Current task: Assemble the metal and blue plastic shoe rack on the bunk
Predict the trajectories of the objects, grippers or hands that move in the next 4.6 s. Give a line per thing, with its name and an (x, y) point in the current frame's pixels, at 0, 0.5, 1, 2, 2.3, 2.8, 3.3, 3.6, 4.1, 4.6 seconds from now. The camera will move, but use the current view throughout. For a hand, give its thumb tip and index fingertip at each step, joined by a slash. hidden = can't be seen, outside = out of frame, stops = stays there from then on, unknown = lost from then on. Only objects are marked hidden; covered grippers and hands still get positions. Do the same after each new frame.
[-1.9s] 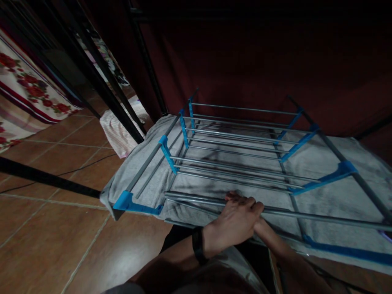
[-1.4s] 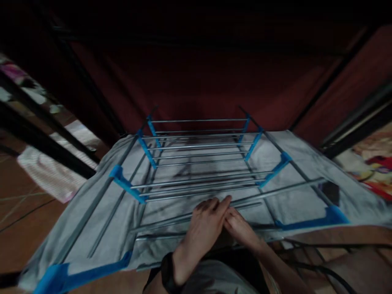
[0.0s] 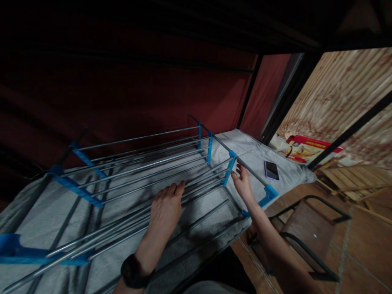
silver metal rod: (165, 199) (165, 197) (159, 191) (179, 186) (179, 186) (180, 187) (183, 185) stops
left hand: (176, 195)/(184, 183) (175, 194)/(184, 182) (173, 191)/(184, 178) (179, 194)/(184, 183) (180, 196)/(183, 183) (166, 206)/(168, 186) outside outside (19, 241)/(42, 230) (17, 239)/(43, 230)
right hand: (232, 172)/(236, 161) (231, 171)/(233, 158) (231, 172)/(233, 159) (224, 187)/(225, 175) (195, 187)/(187, 181) (184, 189)/(174, 182) (149, 209)/(135, 206) (97, 244)/(82, 245) (44, 263)/(39, 260) (33, 269)/(38, 261)

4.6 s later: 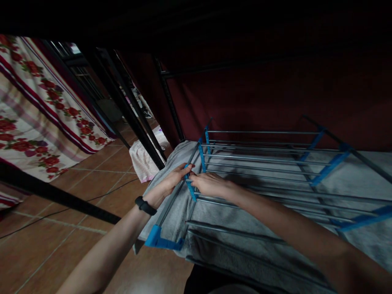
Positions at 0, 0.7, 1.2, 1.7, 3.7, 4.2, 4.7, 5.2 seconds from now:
metal and blue plastic shoe rack: (260, 180) (260, 179) (260, 178) (261, 178) (254, 178) (244, 178) (245, 177) (245, 173)
left hand: (193, 167)/(195, 168) (191, 166)/(195, 167) (193, 164)/(196, 165) (194, 165)/(198, 165) (197, 189)/(199, 190) unknown
right hand: (192, 185)/(191, 182) (190, 181)/(190, 178) (191, 179)/(191, 177) (192, 180)/(193, 179) (344, 224)/(344, 221) (347, 224)/(342, 220) (362, 221)/(359, 211) (365, 217)/(359, 211)

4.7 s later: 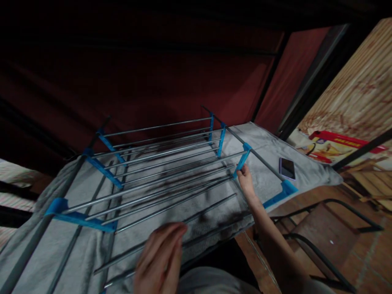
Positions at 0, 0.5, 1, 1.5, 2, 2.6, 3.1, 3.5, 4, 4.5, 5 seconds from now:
right hand: (238, 172)/(237, 166) (238, 169)/(236, 166) (238, 170)/(237, 162) (238, 169)/(236, 164) (238, 169)/(236, 166) (237, 169)/(235, 165) (237, 169)/(235, 164) (237, 170)/(235, 164) (236, 170)/(234, 166) (235, 183)/(231, 173) (232, 178)/(232, 173)

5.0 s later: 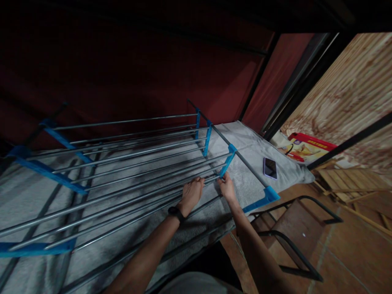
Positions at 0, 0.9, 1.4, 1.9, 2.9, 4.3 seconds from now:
left hand: (203, 185)/(205, 184) (203, 183)/(205, 181) (203, 183)/(205, 179) (203, 183)/(205, 180) (203, 184)/(205, 179) (186, 200)/(193, 192)
right hand: (219, 179)/(218, 174) (220, 176)/(220, 177) (220, 176)/(220, 178) (218, 176)/(221, 177) (220, 176)/(221, 177) (220, 188)/(217, 180)

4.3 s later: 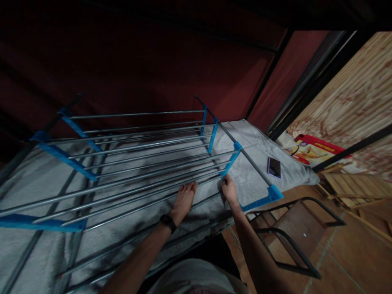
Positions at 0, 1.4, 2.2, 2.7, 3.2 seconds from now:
right hand: (225, 183)/(223, 176) (147, 213)/(138, 210) (98, 230)/(88, 228) (96, 228)/(84, 231) (92, 228)/(84, 231)

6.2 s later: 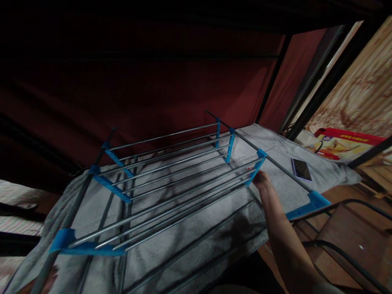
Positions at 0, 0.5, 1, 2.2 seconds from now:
metal and blue plastic shoe rack: (187, 181) (186, 177) (186, 172) (187, 175)

